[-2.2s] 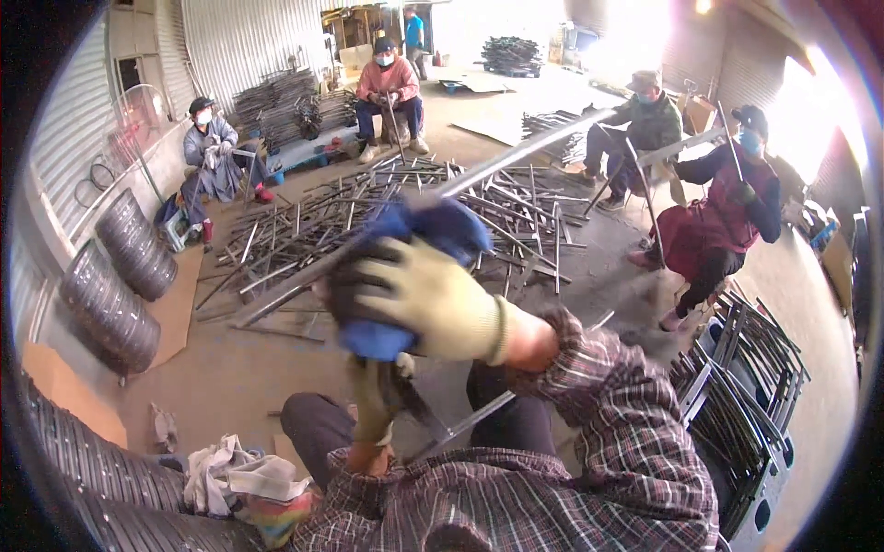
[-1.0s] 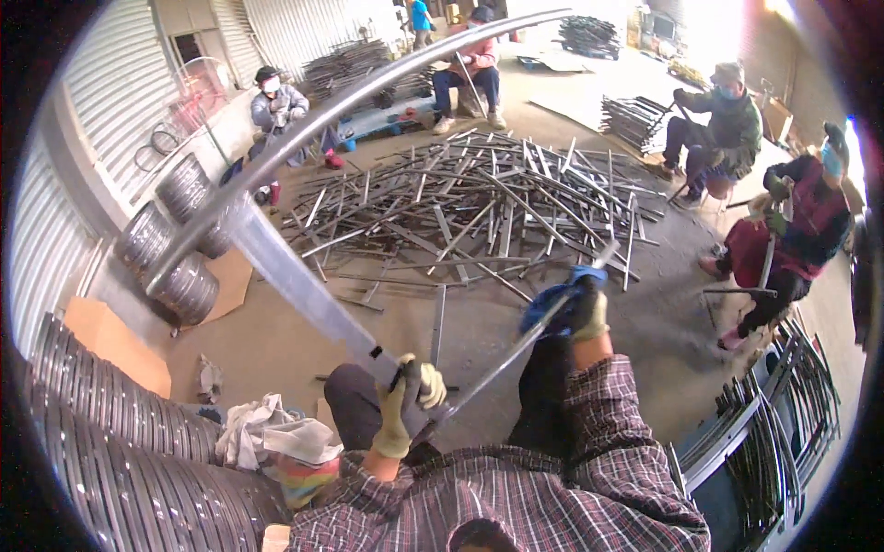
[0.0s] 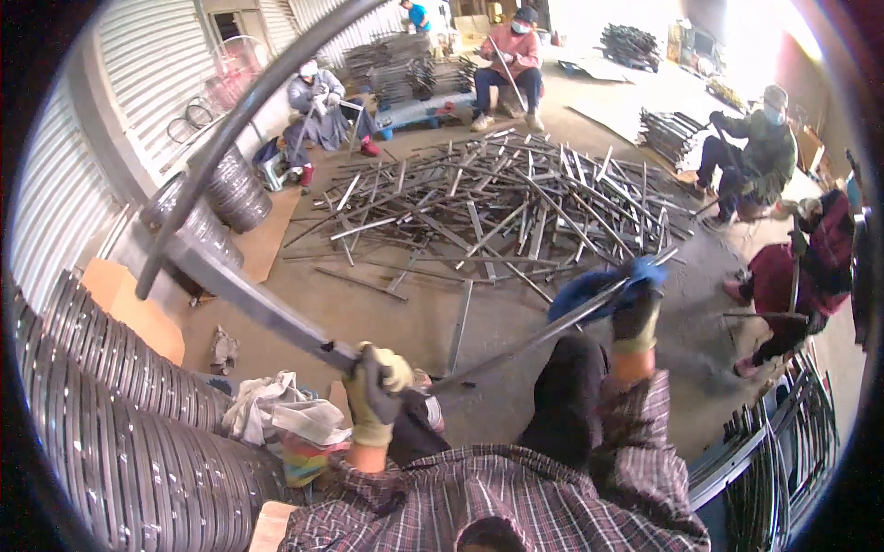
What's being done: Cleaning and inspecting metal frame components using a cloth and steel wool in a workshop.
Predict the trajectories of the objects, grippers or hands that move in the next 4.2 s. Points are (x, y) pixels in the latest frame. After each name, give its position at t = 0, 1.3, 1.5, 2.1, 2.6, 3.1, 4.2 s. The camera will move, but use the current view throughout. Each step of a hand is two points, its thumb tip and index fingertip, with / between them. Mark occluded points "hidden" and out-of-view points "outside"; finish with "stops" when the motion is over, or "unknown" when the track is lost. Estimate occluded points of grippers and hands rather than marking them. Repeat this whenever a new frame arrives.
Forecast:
H-shaped metal tube frame: (283, 320) (360, 287) (332, 314) (341, 304) (386, 324) (355, 298) (380, 299)
blue cloth: (601, 290) (559, 367) (652, 321) (635, 315) (663, 311) (651, 338) (642, 347)
left hand: (367, 348)/(387, 370) (420, 326)/(433, 354) (401, 340)/(414, 365) (417, 351)/(426, 376) (398, 345)/(407, 373) (429, 341)/(431, 367) (437, 366)/(443, 379)
right hand: (640, 273)/(597, 275) (597, 346)/(577, 337) (681, 309)/(660, 311) (648, 302)/(637, 308) (699, 297)/(680, 285) (658, 319)/(654, 315) (663, 327)/(656, 324)

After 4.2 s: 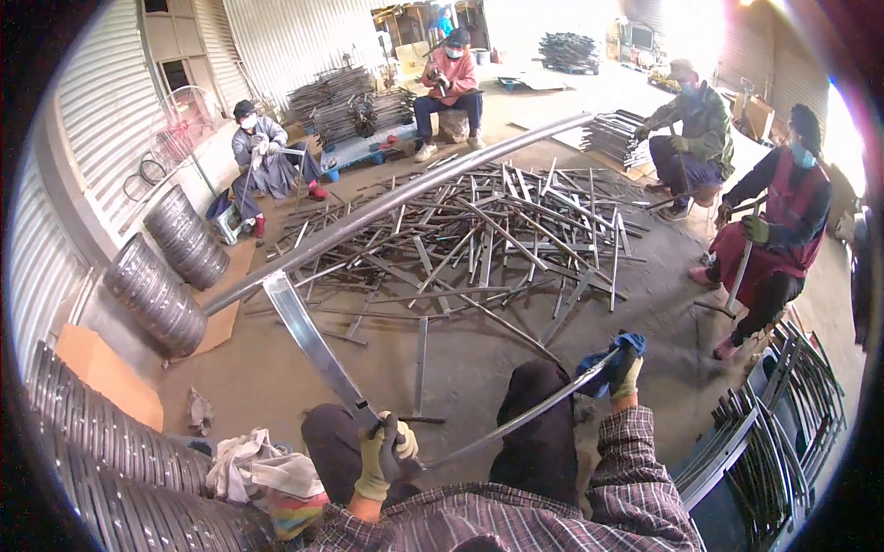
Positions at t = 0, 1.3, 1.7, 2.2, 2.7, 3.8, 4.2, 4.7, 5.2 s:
H-shaped metal tube frame: (325, 359) (290, 364) (305, 352) (308, 358) (303, 363) (278, 390) (323, 365) (377, 409) (429, 353)
blue cloth: (608, 363) (578, 366) (514, 414) (580, 378) (579, 379) (599, 369) (528, 417) (639, 390) (560, 425)
left hand: (386, 421)/(395, 433) (375, 407)/(392, 430) (402, 403)/(410, 426) (399, 416)/(410, 438) (401, 424)/(406, 443) (363, 425)/(378, 447) (403, 411)/(410, 433) (373, 423)/(379, 444) (467, 394)/(470, 415)
right hand: (627, 339)/(619, 337) (628, 346)/(600, 336) (558, 381)/(540, 386) (613, 357)/(605, 345) (613, 356)/(604, 346) (639, 345)/(620, 343) (578, 375)/(559, 383) (654, 370)/(657, 364) (518, 446)/(514, 417)

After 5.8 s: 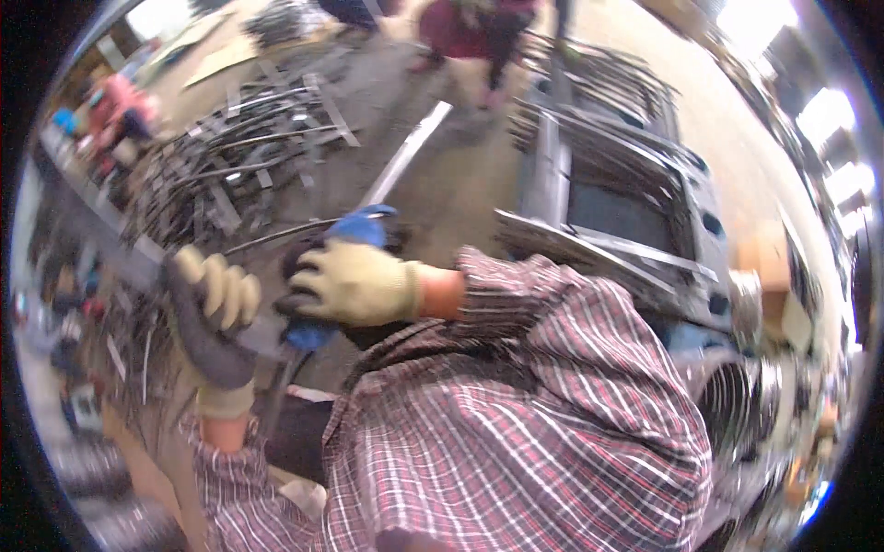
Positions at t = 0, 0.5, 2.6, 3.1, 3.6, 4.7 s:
H-shaped metal tube frame: (152, 262) (177, 160) (574, 256) (577, 260) hidden hidden
blue cloth: (345, 248) (345, 209) (637, 265) (655, 258) (411, 169) (333, 387)
left hand: (173, 263)/(195, 294) (126, 158)/(162, 143) (218, 296)/(228, 284) (208, 312)/(217, 300) (233, 359)/(245, 345) (287, 368)/(276, 378)
right hand: (328, 312)/(298, 306) (326, 217)/(316, 178) (654, 248)/(656, 246) (682, 247)/(682, 252) (407, 147)/(389, 142) (332, 384)/(321, 380)

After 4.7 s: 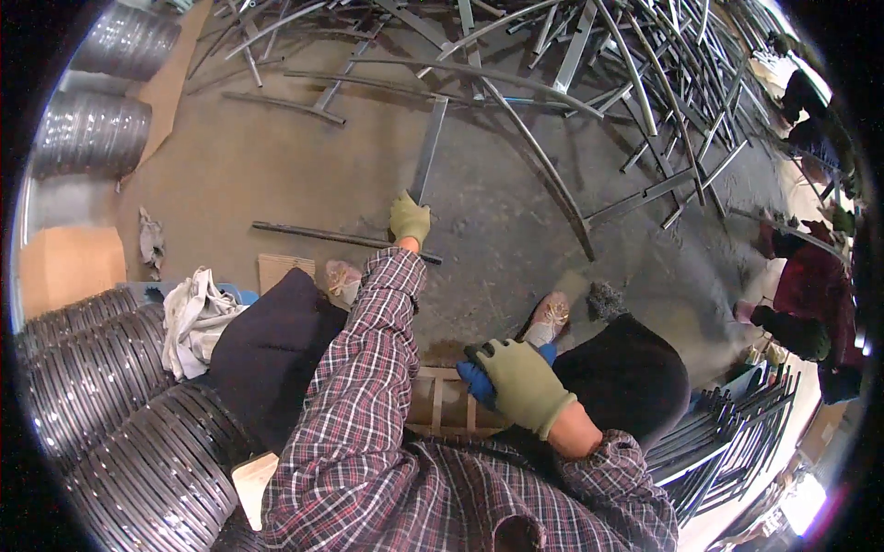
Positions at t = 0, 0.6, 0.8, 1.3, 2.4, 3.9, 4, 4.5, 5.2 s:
blue cloth: (483, 379) (485, 340) (529, 283) (606, 292) (538, 211) (545, 207) stops
H-shaped metal tube frame: (427, 159) (422, 160) (414, 144) (540, 199) (499, 207) (517, 195) (522, 199) (522, 197) (517, 193)
left hand: (424, 206)/(403, 194) (419, 212)/(404, 201) (401, 215)/(390, 211) (466, 302)/(459, 283) (300, 272)/(371, 234) (350, 266)/(367, 243) (350, 267)/(365, 242) (351, 263)/(364, 232) (378, 308)/(374, 230)
right hand: (487, 380)/(479, 354) (500, 343)/(490, 316) (532, 293)/(543, 252) (595, 284)/(616, 233) (535, 211)/(557, 178) stops

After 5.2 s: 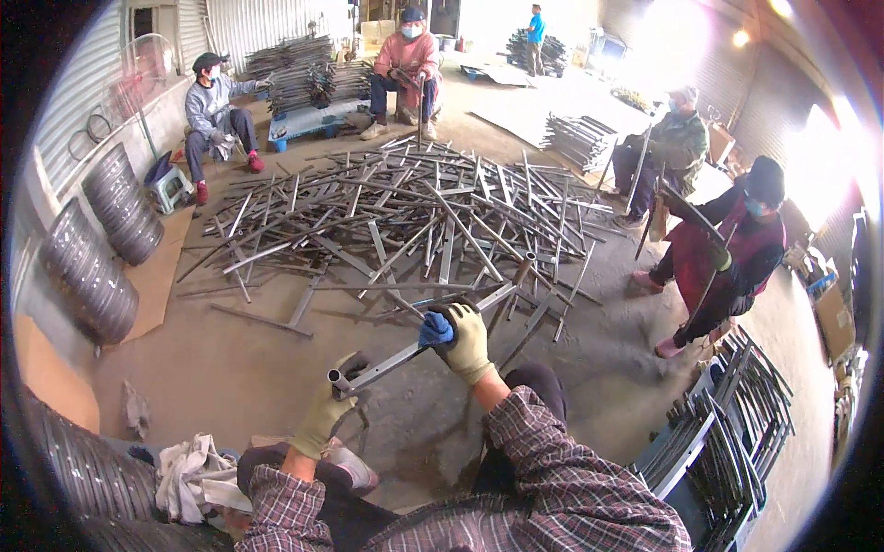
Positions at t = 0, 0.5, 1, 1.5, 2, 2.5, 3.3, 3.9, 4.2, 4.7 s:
blue cloth: (437, 328) (374, 396) (477, 312) (585, 412) (552, 522) hidden hidden hidden hidden hidden
H-shaped metal tube frame: (428, 342) (437, 327) (425, 342) (424, 323) (404, 310) (425, 263) (410, 285) (407, 294) (392, 296) (395, 297)
left hand: (361, 401)/(353, 356) (347, 356)/(348, 330) (366, 365)/(353, 330) (326, 340)/(338, 343) (321, 367)/(327, 360) (314, 288)/(315, 293) (317, 285)/(301, 274) (319, 281)/(306, 276) (306, 286)/(296, 282) (299, 290)/(290, 290)
right hand: (434, 331)/(434, 310) (385, 387)/(374, 366) (474, 311)/(474, 292) (594, 406)/(595, 395) (551, 510)/(558, 511) (528, 291)/(533, 270) (485, 313)/(480, 315) (483, 307)/(479, 307) (480, 308)/(475, 309) (474, 315)/(472, 313)

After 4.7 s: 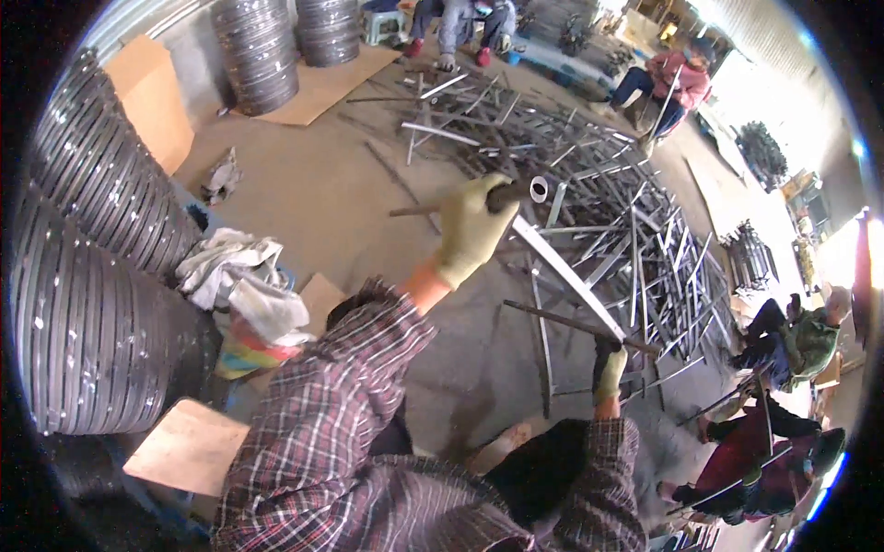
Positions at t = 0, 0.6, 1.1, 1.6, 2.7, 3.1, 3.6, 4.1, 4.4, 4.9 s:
H-shaped metal tube frame: (569, 276) (579, 280) (568, 251) (553, 270) (553, 267) (537, 268) (539, 266) (541, 262) (566, 263) (565, 287)
left hand: (516, 207)/(507, 200) (517, 203)/(509, 208) (458, 178)/(463, 190) (446, 213)/(449, 221) (441, 196)/(444, 205) (426, 196)/(427, 204) (430, 191)/(430, 199) (437, 188)/(445, 200) (477, 166)/(471, 155) (547, 192)/(545, 178)
right hand: (599, 340)/(597, 336) (613, 339)/(612, 334) (659, 315)/(659, 305) (649, 303)/(661, 291) (646, 313)/(664, 295) (632, 315)/(656, 293) (634, 309)/(655, 292) (634, 309)/(649, 293) (647, 330)/(651, 310) (594, 340)/(598, 334)

